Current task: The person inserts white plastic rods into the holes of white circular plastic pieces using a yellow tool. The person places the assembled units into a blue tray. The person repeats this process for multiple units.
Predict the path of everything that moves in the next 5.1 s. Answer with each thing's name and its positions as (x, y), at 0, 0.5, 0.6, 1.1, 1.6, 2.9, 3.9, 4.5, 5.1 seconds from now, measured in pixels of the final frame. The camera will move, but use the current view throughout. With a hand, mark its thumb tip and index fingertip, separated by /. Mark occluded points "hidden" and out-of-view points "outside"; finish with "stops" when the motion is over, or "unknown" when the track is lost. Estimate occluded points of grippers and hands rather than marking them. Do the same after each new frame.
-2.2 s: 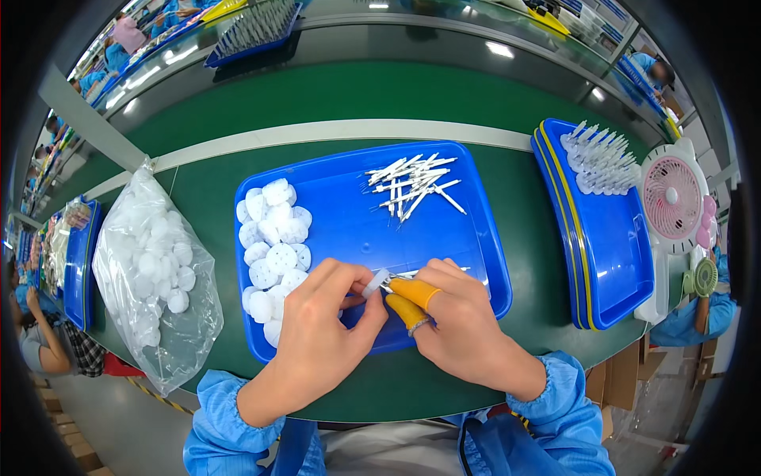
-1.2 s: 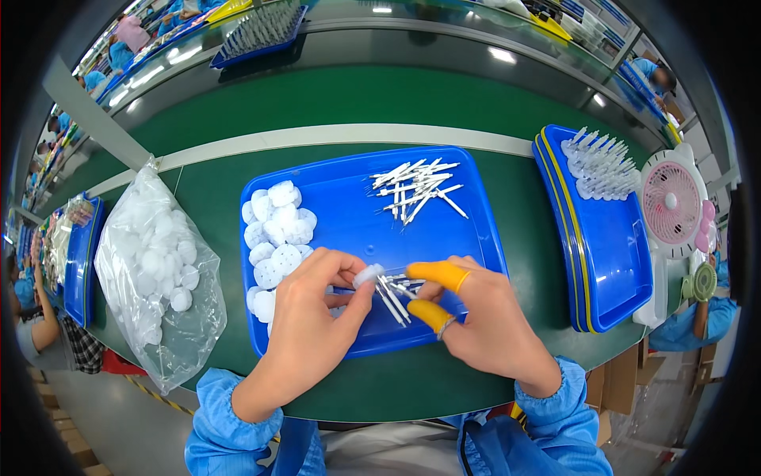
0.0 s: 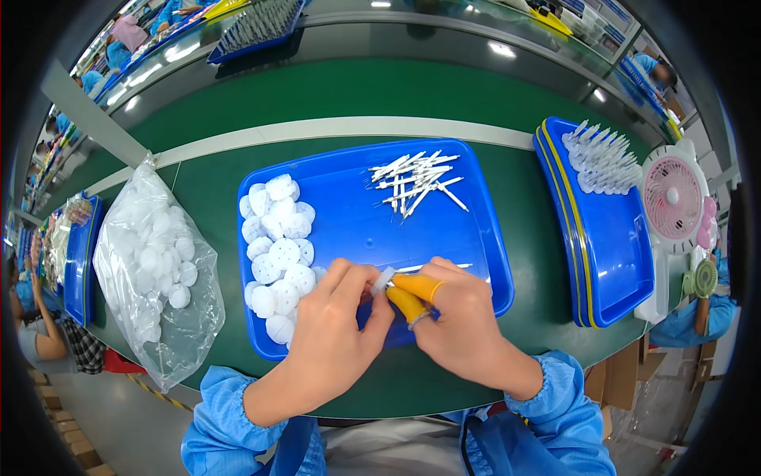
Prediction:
white perforated plastic disc: (383, 281) (363, 263) (367, 267) (381, 275) (384, 281) (390, 275) (401, 286) (400, 286) (403, 293)
white plastic rod: (392, 286) (396, 285) (400, 285) (412, 301) hidden hidden hidden hidden hidden
white plastic rod: hidden (413, 278) (423, 276) (404, 277) (395, 286) hidden hidden hidden hidden
left hand: (381, 298)/(378, 279) (364, 274)/(360, 261) (366, 276)/(363, 264) (377, 288)/(378, 274) (384, 294)/(378, 279) (392, 303)/(388, 250) (402, 313)/(397, 254) (400, 315)/(399, 254) (401, 320)/(403, 259)
right hand: (416, 318)/(401, 299) (450, 296)/(432, 279) (450, 301)/(429, 274) (436, 304)/(414, 277) (424, 317)/(412, 298) (440, 328)/(406, 291) (445, 315)/(421, 277) (446, 324)/(415, 289) (448, 316)/(410, 281)

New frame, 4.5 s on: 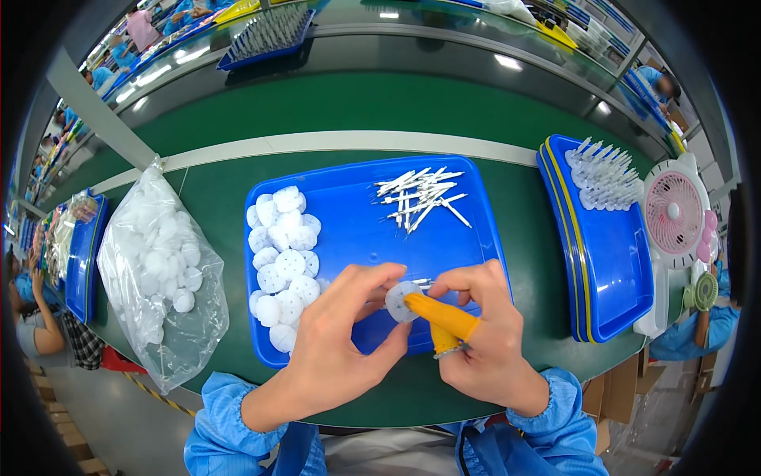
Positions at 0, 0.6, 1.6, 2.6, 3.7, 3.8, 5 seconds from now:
white perforated plastic disc: (403, 301) (407, 307) (407, 302) (550, 256) (631, 219) stops
white perforated plastic disc: hidden hidden hidden hidden (358, 295) (357, 290) (386, 296)
left hand: (402, 328)/(403, 269) (403, 333)/(407, 274) (402, 330)/(406, 272) (345, 317)/(337, 289) (358, 300)/(353, 291) (356, 297)/(352, 289) (383, 310)/(378, 297)
right hand: (447, 337)/(418, 303) (449, 330)/(413, 295) (445, 345)/(416, 314) (562, 262)/(564, 244) (512, 294)/(511, 280) (489, 303)/(487, 287) (431, 335)/(413, 302)

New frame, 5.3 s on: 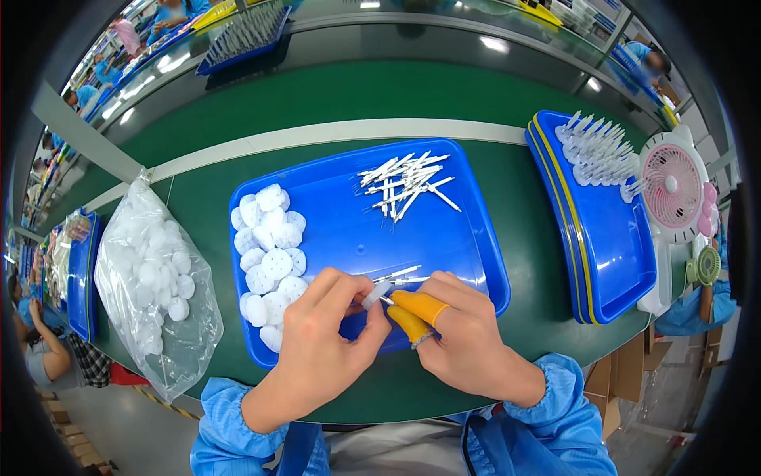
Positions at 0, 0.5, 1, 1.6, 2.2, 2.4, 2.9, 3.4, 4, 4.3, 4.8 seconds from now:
white perforated plastic disc: (377, 294) (351, 271) (372, 287) (378, 289) (374, 289) (356, 272) (372, 289) (372, 288) (376, 295) (376, 288) (366, 279)
white plastic rod: (389, 301) (381, 290) (399, 322) (391, 312) (383, 301) (381, 298) (392, 327) (397, 316) (391, 315) (388, 315) (382, 314)
white plastic rod: hidden (409, 280) (394, 300) (394, 293) (384, 292) (386, 300) (403, 327) (403, 316) (398, 312) (396, 311) (392, 308)
white plastic rod: hidden (400, 273) (400, 273) (400, 273) (400, 273) (389, 279) (390, 307) (392, 296) (385, 301) (390, 302) (398, 303)
left hand: (370, 307)/(370, 294) (353, 285)/(348, 268) (368, 299)/(371, 284) (378, 304)/(371, 290) (368, 302)/(363, 283) (352, 283)/(349, 272) (369, 302)/(372, 285) (369, 300)/(369, 287) (376, 310)/(371, 295) (372, 304)/(369, 286) (366, 291)/(362, 276)
right hand: (418, 335)/(402, 308) (433, 301)/(419, 281) (432, 331)/(402, 296) (427, 328)/(406, 300) (416, 316)/(397, 293) (423, 291)/(407, 273) (432, 330)/(398, 298) (435, 325)/(408, 297) (418, 328)/(399, 305) (413, 305)/(403, 289) (435, 273)/(421, 245)

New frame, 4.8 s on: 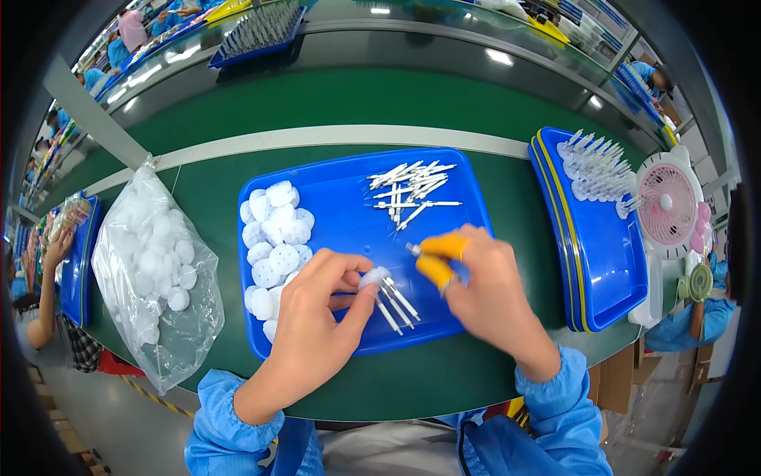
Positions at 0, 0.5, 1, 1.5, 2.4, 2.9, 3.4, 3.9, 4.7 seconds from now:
white perforated plastic disc: (373, 277) (381, 282) (380, 290) (385, 280) (390, 287) (398, 297) stops
white plastic rod: (416, 250) (401, 290) (391, 297) hidden hidden hidden hidden hidden hidden
left hand: (373, 290)/(369, 275) (376, 295)/(375, 282) (373, 302)/(375, 291) (391, 298)/(377, 264) (395, 312)/(385, 256) (397, 323)/(395, 265) stops
right hand: (440, 276)/(428, 248) (437, 321)/(410, 288) (421, 330)/(407, 309) (422, 322)/(405, 288) (438, 339)/(405, 301) (442, 329)/(413, 289) (446, 330)/(415, 293) (448, 323)/(409, 294) (447, 333)/(416, 299)

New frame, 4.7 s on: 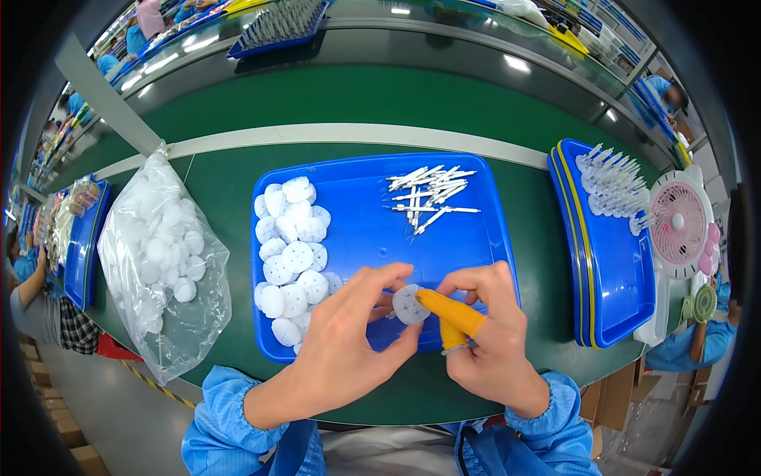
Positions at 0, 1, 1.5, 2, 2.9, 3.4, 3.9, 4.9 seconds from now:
white perforated plastic disc: (411, 303) (424, 310) (621, 237) (633, 227) stops
white perforated plastic disc: hidden hidden hidden hidden hidden (314, 287) (391, 282) (394, 288)
white plastic rod: hidden hidden hidden hidden (404, 275) (417, 301) stops
left hand: (409, 329)/(409, 270) (425, 344)/(422, 270) (405, 338)/(406, 290) (402, 326)/(407, 292) (315, 297)/(316, 270) (325, 294)/(312, 268) (391, 288)/(391, 270) (390, 301)/(386, 288)
right hand: (457, 341)/(429, 305) (444, 328)/(446, 294) (632, 240)/(629, 231) (640, 226)/(643, 214) (431, 291)/(422, 280) (436, 321)/(424, 297) (436, 326)/(420, 293) (449, 335)/(428, 301)

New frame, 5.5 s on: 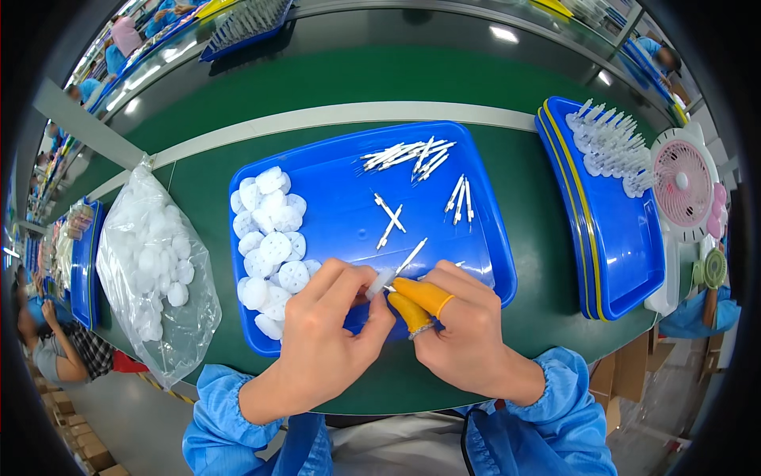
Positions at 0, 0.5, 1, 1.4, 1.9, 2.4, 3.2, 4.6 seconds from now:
white perforated plastic disc: (379, 283) (397, 265) (393, 258) (421, 279) (404, 250) (401, 269) (371, 255) (370, 272)
white plastic rod: (391, 289) (409, 261) (405, 254) (437, 280) (417, 246) (416, 265) (390, 288) (385, 313)
white plastic rod: hidden hidden hidden hidden hidden hidden (439, 258) (405, 280)
left hand: (376, 299)/(373, 284) (139, 409)/(163, 410) (323, 365)/(323, 371) (318, 355)/(317, 358) (280, 374)/(279, 368) (369, 323)/(365, 293) (366, 268)/(371, 250) (367, 278)/(372, 265)
right hand: (416, 322)/(406, 301) (432, 287)/(413, 260) (423, 276)/(407, 250) (437, 297)/(431, 269) (431, 268)/(418, 247) (425, 289)/(414, 265) (465, 300)/(454, 268) (427, 306)/(413, 273)

